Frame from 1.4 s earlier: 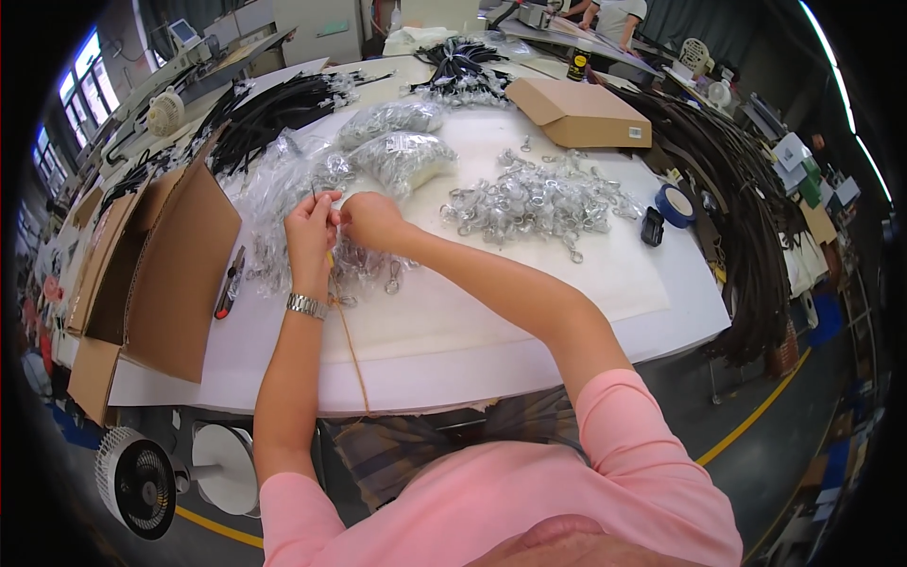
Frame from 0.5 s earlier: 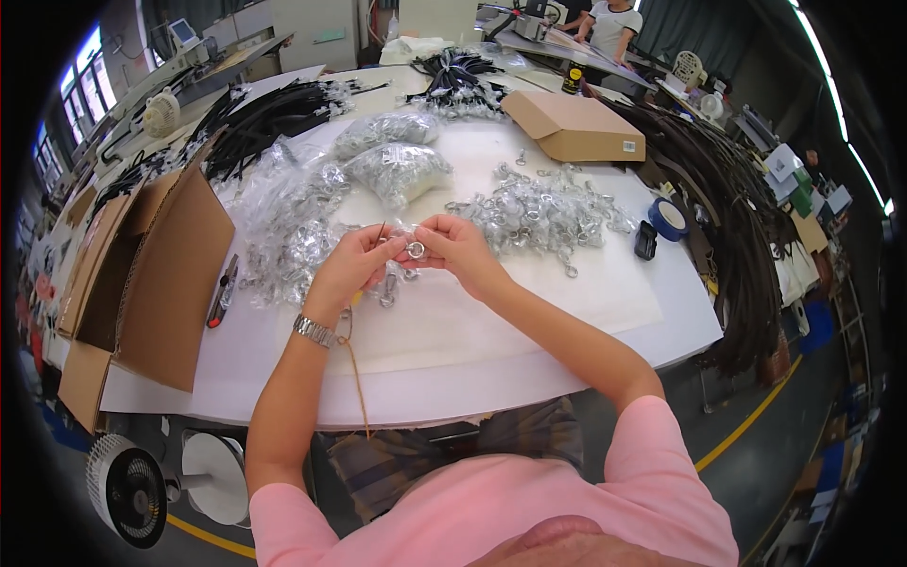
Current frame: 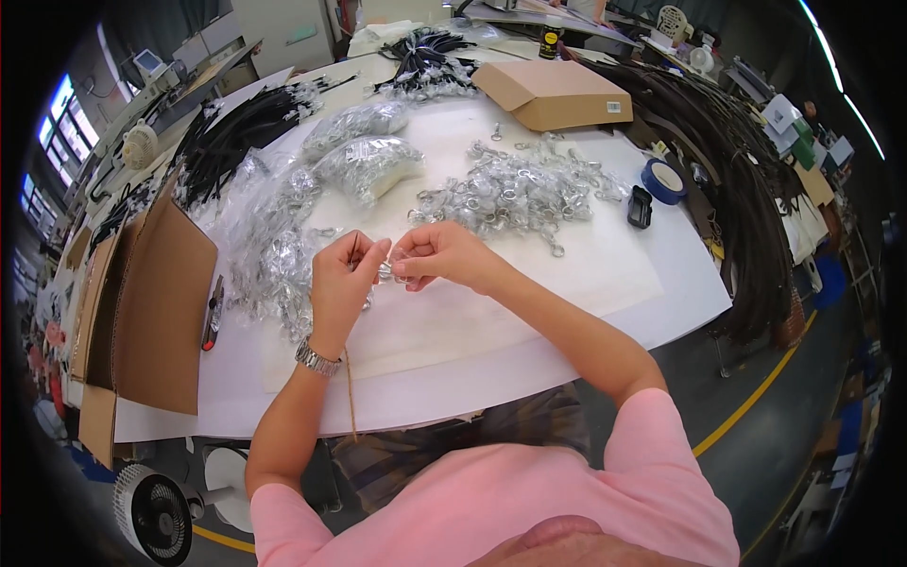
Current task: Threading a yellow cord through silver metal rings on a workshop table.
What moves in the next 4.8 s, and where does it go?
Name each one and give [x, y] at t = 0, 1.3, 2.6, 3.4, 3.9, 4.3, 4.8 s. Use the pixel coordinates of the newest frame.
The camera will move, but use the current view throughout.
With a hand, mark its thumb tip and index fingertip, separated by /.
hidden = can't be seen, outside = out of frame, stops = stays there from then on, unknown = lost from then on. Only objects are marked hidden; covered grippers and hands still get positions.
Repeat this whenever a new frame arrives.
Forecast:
yellow-handled awl with cord: [349, 288] [373, 284] [362, 282] [376, 292] [364, 278] [362, 279] [355, 280]
silver snap hook with plastic sleeve: [387, 269] [412, 231] [384, 226] [412, 236] [407, 262] [409, 265] [396, 259]
left hand: [387, 243]/[377, 262] [401, 236]/[407, 240] [390, 232]/[392, 234] [406, 245]/[401, 227] [391, 238]/[402, 242] [395, 241]/[399, 241] [373, 244]/[385, 236]
right hand: [398, 265]/[400, 263] [419, 219]/[420, 215] [437, 207]/[418, 218] [427, 219]/[407, 225] [404, 246]/[400, 225] [403, 247]/[398, 258] [404, 251]/[396, 267]

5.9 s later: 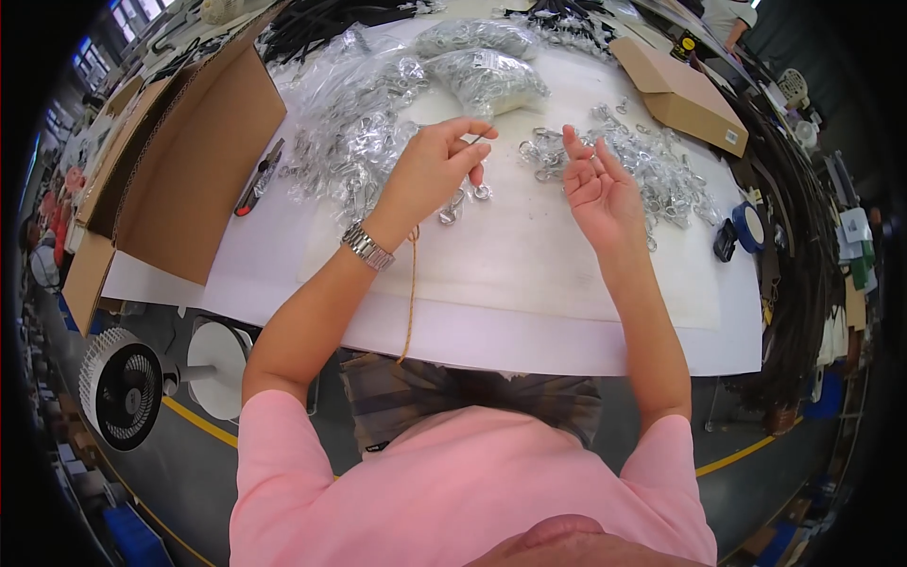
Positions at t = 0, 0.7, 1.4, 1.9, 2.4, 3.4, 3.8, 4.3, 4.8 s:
yellow-handled awl with cord: [435, 181] [431, 190] [443, 180] [457, 201] [460, 197] [454, 186] [441, 205] [451, 196] [457, 196]
silver snap hook with plastic sleeve: [480, 191] [504, 186] [516, 167] [521, 176] [510, 177] [511, 163] [518, 170] [519, 181] [511, 199]
left hand: [489, 151]/[500, 151] [496, 167]/[494, 165] [499, 161]/[486, 178] [510, 175]/[511, 190] [514, 180]/[515, 193] [503, 157]/[515, 155] [502, 168]/[498, 163] [510, 166]/[506, 176] [509, 168]/[516, 170]
right hand: [573, 145]/[555, 141] [517, 187]/[518, 187] [536, 160]/[531, 170] [533, 162]/[532, 175] [533, 157]/[518, 165] [559, 159]/[535, 158] [551, 165]/[525, 159] [541, 165]/[515, 166] [522, 174]/[499, 187]

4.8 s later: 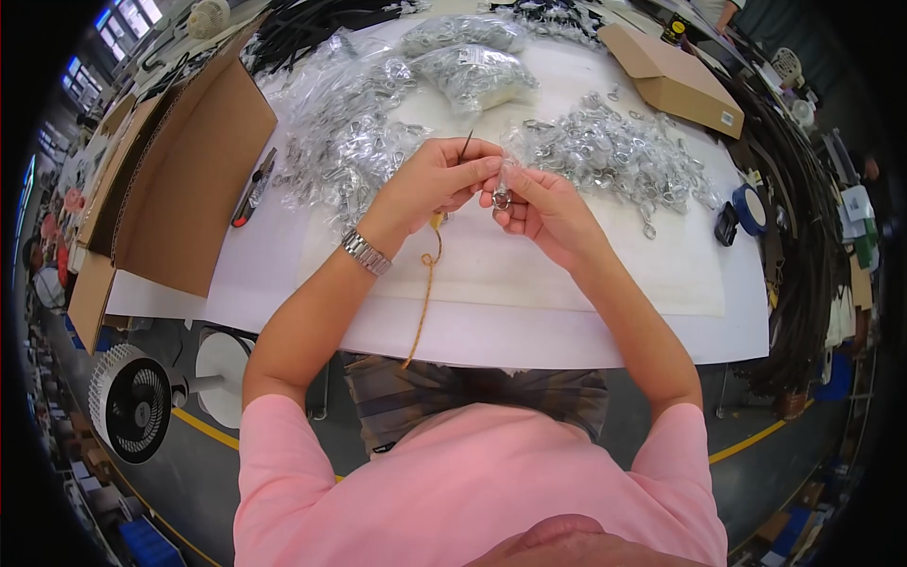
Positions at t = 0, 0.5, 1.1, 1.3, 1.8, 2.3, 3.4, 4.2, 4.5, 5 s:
yellow-handled awl with cord: [448, 193] [449, 191] [433, 186] [427, 185] [447, 201] [427, 171] [444, 194] [450, 189] [451, 210] [454, 200]
silver snap hook with plastic sleeve: [502, 193] [501, 176] [496, 177] [496, 180] [516, 167] hidden hidden hidden hidden hidden
silver snap hook with plastic sleeve: hidden hidden hidden hidden hidden [441, 208] [510, 169] [513, 176] stops
left hand: [498, 161]/[506, 163] [494, 173]/[490, 173] [476, 155]/[484, 156] [483, 174]/[508, 167] [500, 174]/[522, 154] [468, 134]/[485, 140] [495, 172]/[495, 183] [498, 164]/[491, 180] [503, 174]/[504, 189] [511, 183]/[507, 185]
right hand: [512, 167]/[490, 182] [504, 183]/[505, 191] [510, 175]/[496, 196] [507, 180]/[502, 204] [522, 165]/[518, 184] [606, 111]/[564, 103] [532, 158]/[525, 159] [540, 160]/[530, 171] [538, 161]/[532, 174] [529, 165]/[513, 167]

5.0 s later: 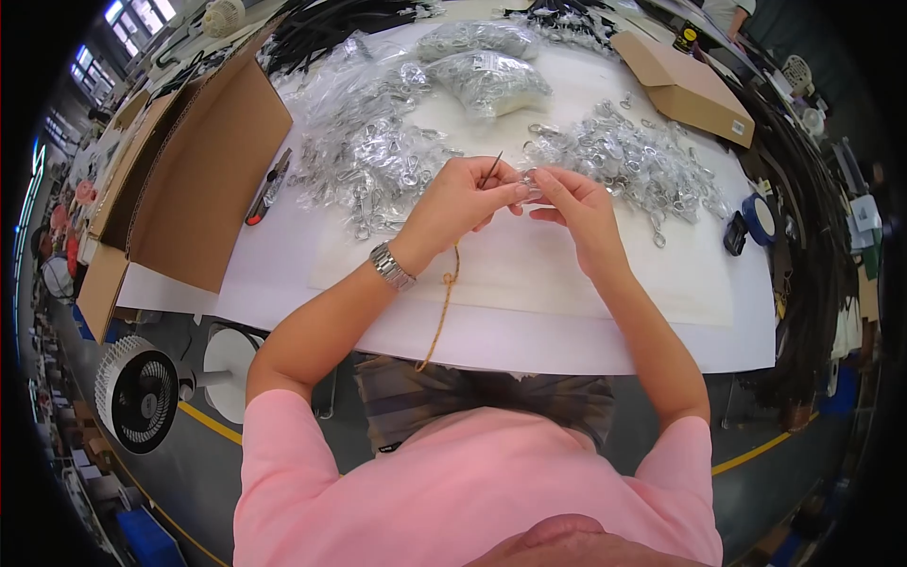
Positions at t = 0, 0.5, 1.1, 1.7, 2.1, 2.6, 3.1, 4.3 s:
yellow-handled awl with cord: [469, 204] [468, 203] [467, 200] [469, 205] [472, 211] [464, 200] [465, 199] [439, 167]
silver snap hook with plastic sleeve: [529, 187] [532, 173] [513, 175] [534, 179] [527, 188] [530, 202] [520, 185] hidden
left hand: [526, 189]/[521, 191] [514, 173]/[519, 172] [515, 165]/[514, 169] [516, 175]/[517, 158] [527, 178]/[522, 163] [519, 172]/[529, 175] [510, 166]/[514, 173] [459, 124]/[475, 118]
right hand: [544, 171]/[528, 173] [567, 164]/[543, 163] [574, 160]/[549, 164] [563, 166]/[539, 165] [538, 180]/[522, 175] [534, 186]/[515, 198] [527, 192]/[514, 205] [597, 163]/[605, 126]

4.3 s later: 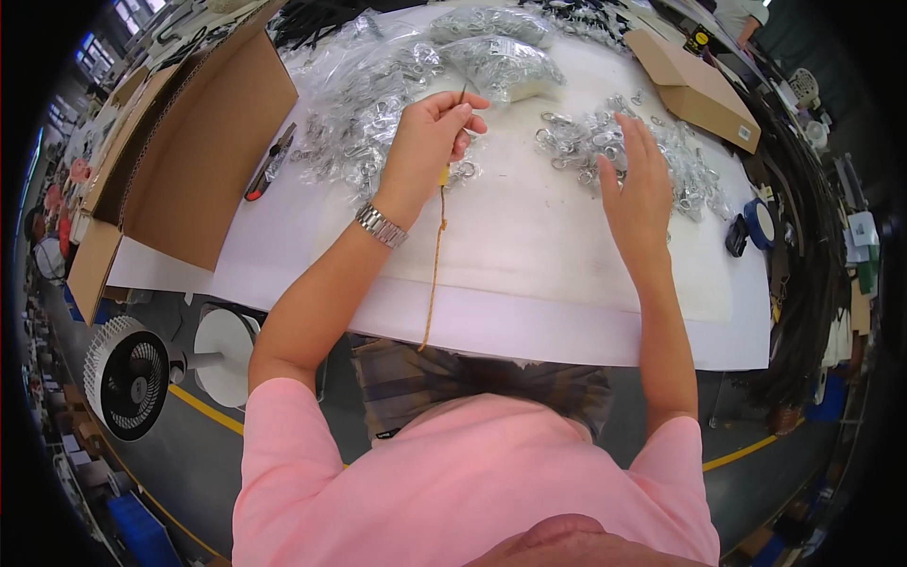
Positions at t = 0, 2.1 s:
yellow-handled awl with cord: [451, 149] [480, 192]
silver snap hook with plastic sleeve: [462, 172] [541, 163]
left hand: [474, 106]/[489, 102] [535, 174]/[534, 173]
right hand: [609, 155]/[620, 119] [577, 137]/[553, 139]

